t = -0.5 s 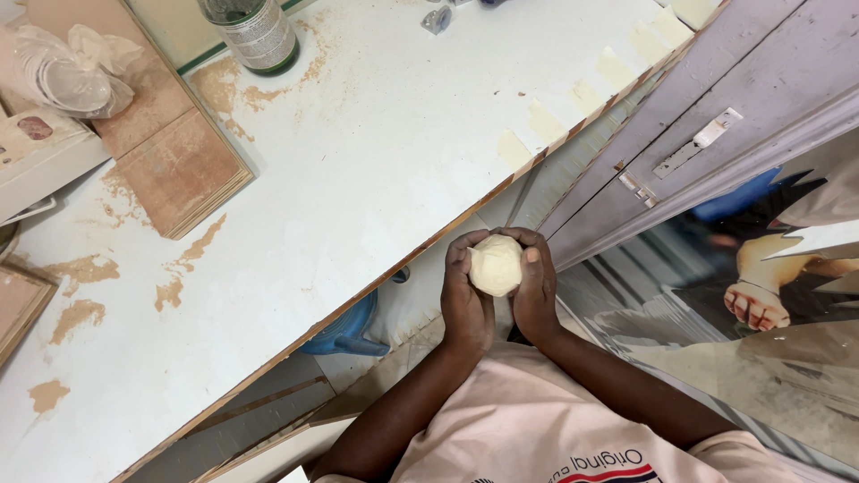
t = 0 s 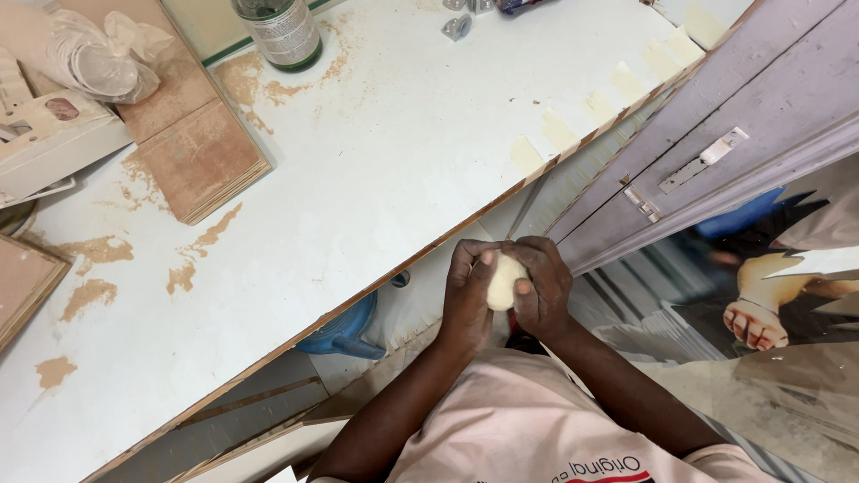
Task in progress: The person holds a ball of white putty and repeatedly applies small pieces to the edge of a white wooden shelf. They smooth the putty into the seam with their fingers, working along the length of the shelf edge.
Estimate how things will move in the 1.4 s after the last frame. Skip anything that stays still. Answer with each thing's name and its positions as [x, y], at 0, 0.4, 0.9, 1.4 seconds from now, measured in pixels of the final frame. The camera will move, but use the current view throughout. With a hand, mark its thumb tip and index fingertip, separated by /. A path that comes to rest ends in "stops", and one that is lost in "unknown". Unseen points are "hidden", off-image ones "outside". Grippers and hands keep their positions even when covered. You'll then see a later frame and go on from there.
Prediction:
left hand: [488, 254]/[494, 253] [471, 240]/[489, 256] [462, 244]/[488, 259] [474, 254]/[487, 261]
right hand: [522, 278]/[509, 249] [519, 251]/[500, 260] [553, 122]/[537, 116] [527, 133]/[536, 120]

